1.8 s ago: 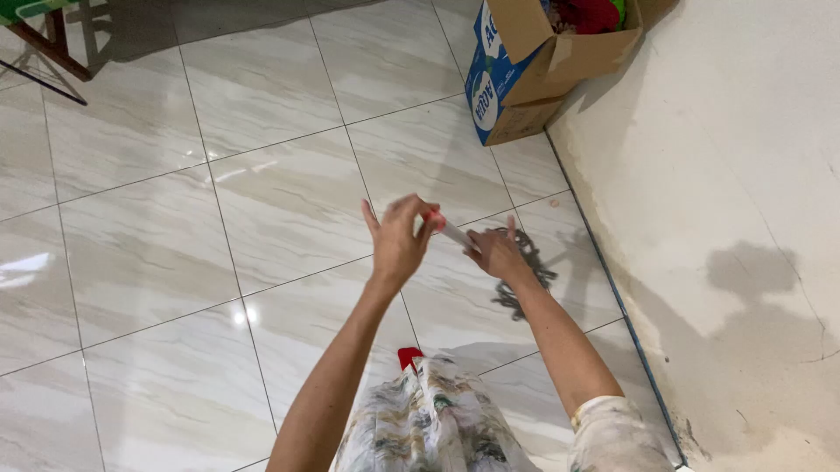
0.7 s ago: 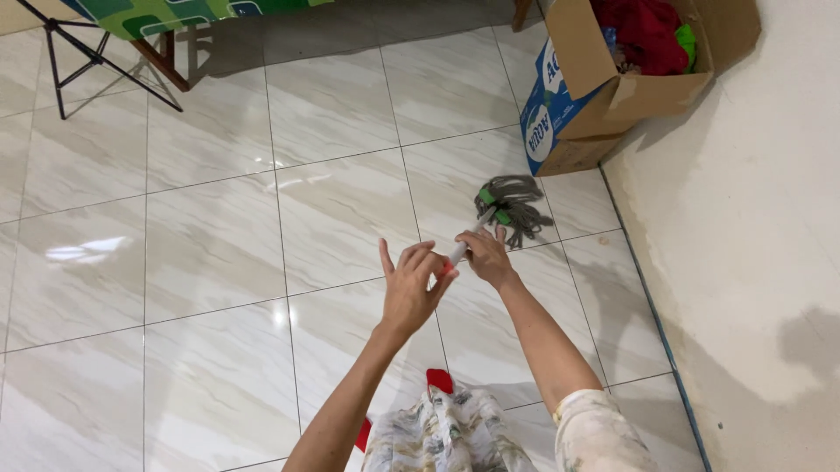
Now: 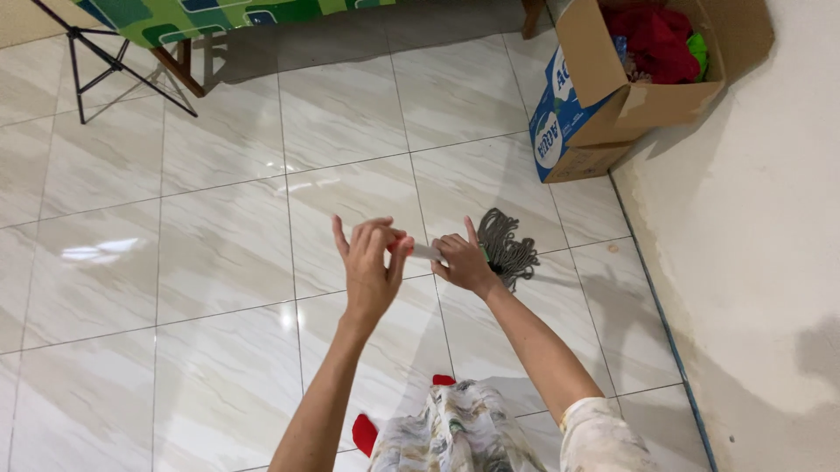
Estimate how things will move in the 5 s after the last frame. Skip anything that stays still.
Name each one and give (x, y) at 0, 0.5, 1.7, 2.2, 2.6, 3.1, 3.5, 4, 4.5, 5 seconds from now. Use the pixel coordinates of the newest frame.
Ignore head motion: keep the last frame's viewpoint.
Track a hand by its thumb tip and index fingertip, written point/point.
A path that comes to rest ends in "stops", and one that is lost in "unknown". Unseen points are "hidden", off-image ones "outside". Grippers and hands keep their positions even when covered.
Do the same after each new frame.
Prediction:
string mop with grey handle: (429, 253) (504, 256) (450, 277) (318, 339) (261, 401) (233, 422) (263, 395) (316, 416) (305, 461) (208, 465)
left hand: (410, 239)/(399, 245) (487, 272)/(477, 264) (428, 292)/(416, 293) (265, 362)/(250, 365) (187, 437)/(173, 439) (145, 449)/(141, 447) (190, 413)/(184, 414) (252, 412)/(241, 414) (250, 445)/(242, 445) outside
right hand: (434, 260)/(434, 249) (507, 263)/(507, 245) (458, 279)/(456, 264) (342, 333)/(353, 323) (298, 388)/(305, 380) (269, 411)/(287, 399) (300, 387)/(307, 374) (343, 411)/(355, 401) (321, 460)/(344, 448) (246, 435)/(252, 421)

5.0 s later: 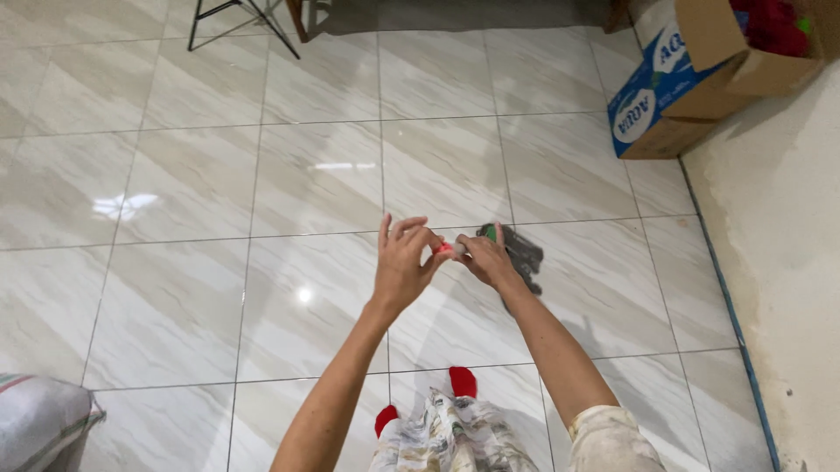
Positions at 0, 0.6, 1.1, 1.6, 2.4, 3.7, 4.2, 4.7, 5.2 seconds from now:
string mop with grey handle: (459, 249) (400, 317) (400, 376) (366, 283) (380, 205) (334, 119) (330, 67) (354, 12) outside
left hand: (452, 254)/(436, 248) (363, 294)/(353, 298) (370, 307)/(364, 305) (336, 285)/(323, 280) (354, 166)/(342, 169) (297, 68)/(290, 68) (297, 31)/(286, 27) outside outside
right hand: (453, 256)/(457, 247) (415, 332)/(423, 320) (399, 371)/(413, 365) (375, 295)/(380, 276) (386, 226)/(399, 220) (343, 151)/(356, 138) (345, 103)/(348, 89) (365, 45)/(364, 36) (367, 15)/(367, 7)

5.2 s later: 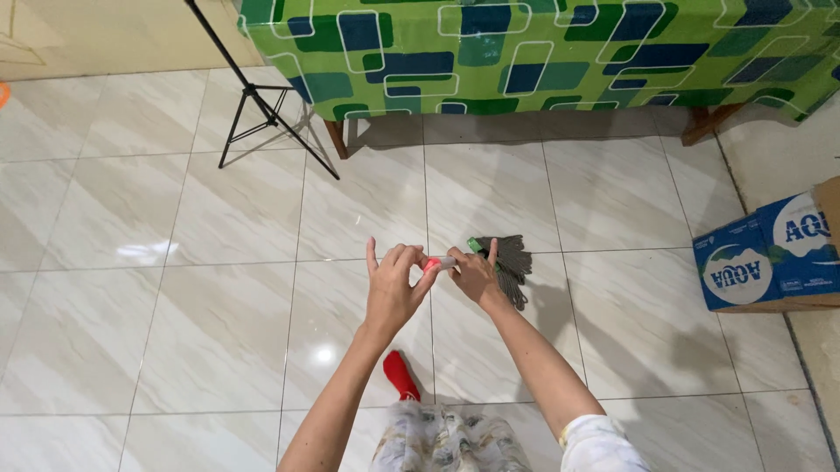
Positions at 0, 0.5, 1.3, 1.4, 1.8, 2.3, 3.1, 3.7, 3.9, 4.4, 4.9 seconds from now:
string mop with grey handle: (448, 262) (420, 190) (398, 142) (398, 131) (383, 90) (408, 102) (398, 90) (409, 114) (405, 112) (407, 98) (415, 81)
left hand: (437, 266)/(424, 261) (400, 165)/(387, 161) (370, 135)/(364, 125) (371, 126)/(366, 117) (365, 73)/(356, 69) (391, 97)/(383, 97) (371, 71)/(364, 76) (387, 106)/(380, 112) (381, 107)/(375, 112) (389, 82)/(380, 92) (398, 53)/(390, 65)
right hand: (451, 269)/(451, 259) (429, 209)/(432, 202) (415, 161)/(410, 155) (415, 150)/(409, 144) (395, 116)/(392, 111) (420, 125)/(416, 116) (414, 115)/(415, 111) (422, 128)/(421, 127) (418, 130)/(416, 127) (422, 120)/(420, 117) (431, 108)/(425, 103)

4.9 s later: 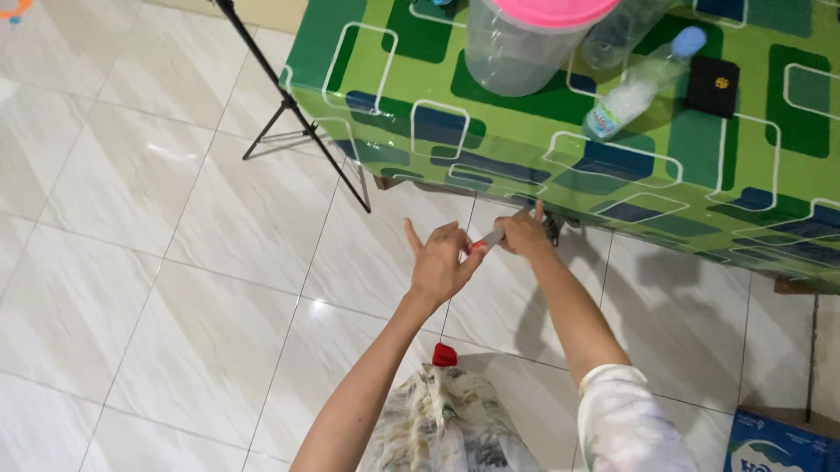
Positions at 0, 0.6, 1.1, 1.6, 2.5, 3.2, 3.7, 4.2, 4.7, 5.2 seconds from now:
string mop with grey handle: (493, 237) (496, 242) (497, 229) (501, 236) (514, 243) (515, 246) (513, 246) (513, 255) (516, 254) (486, 248)
left hand: (483, 249)/(466, 254) (486, 253)/(469, 261) (489, 231)/(467, 242) (492, 239)/(473, 250) (506, 247)/(489, 252) (508, 253)/(490, 263) (507, 251)/(490, 259) (502, 267)/(486, 274) (506, 267)/(489, 273) (469, 256)/(454, 260)
right hand: (501, 243)/(496, 231) (508, 242)/(504, 236) (496, 230)/(500, 236) (508, 245)/(506, 242) (510, 250)/(511, 252) (510, 245)/(513, 248) (513, 245)/(511, 250) (518, 263)/(514, 257) (520, 263)/(516, 255) (486, 252)/(486, 250)

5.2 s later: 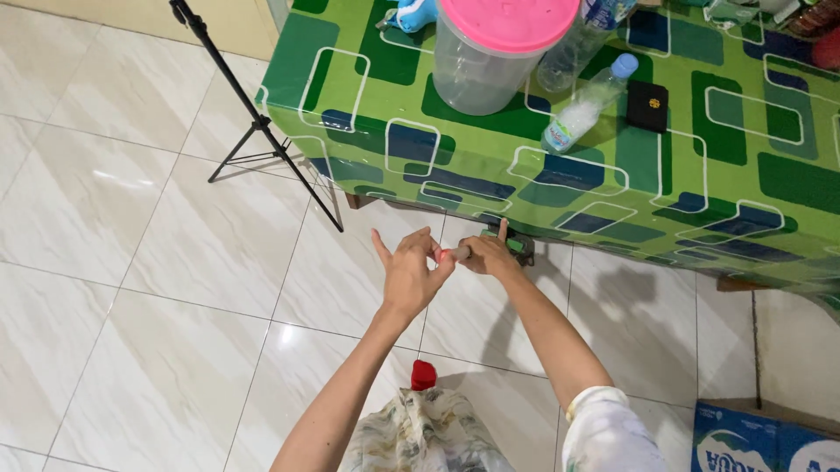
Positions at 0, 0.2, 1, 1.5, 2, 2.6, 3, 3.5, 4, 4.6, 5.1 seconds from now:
string mop with grey handle: (462, 253) (441, 255) (375, 274) (382, 282) (386, 291) (385, 285) (381, 282) (382, 279) (384, 283) (386, 278) (383, 285)
left hand: (449, 258)/(434, 263) (427, 262)/(413, 268) (349, 290)/(337, 302) (360, 299)/(345, 314) (364, 318)/(349, 332) (358, 309)/(345, 328) (354, 301)/(339, 324) (358, 296)/(341, 318) (359, 306)/(345, 322) (361, 301)/(348, 316) (359, 311)/(346, 324)
right hand: (461, 260)/(461, 258) (444, 257)/(446, 261) (392, 274)/(390, 268) (396, 281)/(398, 279) (403, 287)/(398, 280) (399, 283)/(397, 276) stops

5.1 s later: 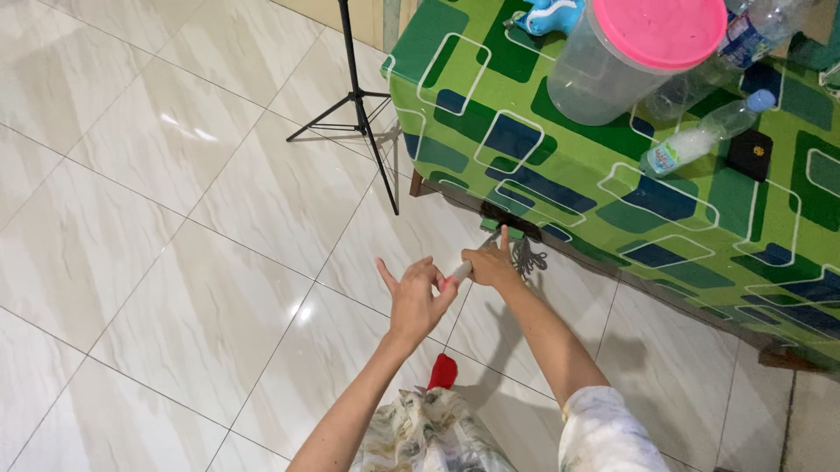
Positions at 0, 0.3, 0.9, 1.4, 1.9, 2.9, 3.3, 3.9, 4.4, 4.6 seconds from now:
string mop with grey handle: (463, 269) (457, 277) (475, 273) (454, 273) (446, 261) (405, 244) (408, 251) (401, 253) stops
left hand: (453, 284)/(436, 294) (443, 295)/(428, 302) (463, 301)/(447, 309) (439, 284)/(425, 294) (438, 272)/(416, 274) (400, 266)/(383, 269) (397, 269)/(383, 280) (389, 266)/(369, 265) (377, 265)/(360, 273) (381, 269)/(359, 261)
right hand: (467, 273)/(467, 265) (442, 277)/(458, 263) (457, 275)/(478, 270) (458, 280)/(460, 272) (452, 267)/(453, 262) (403, 247)/(401, 238) (414, 256)/(409, 238) (409, 261)/(405, 250) stops

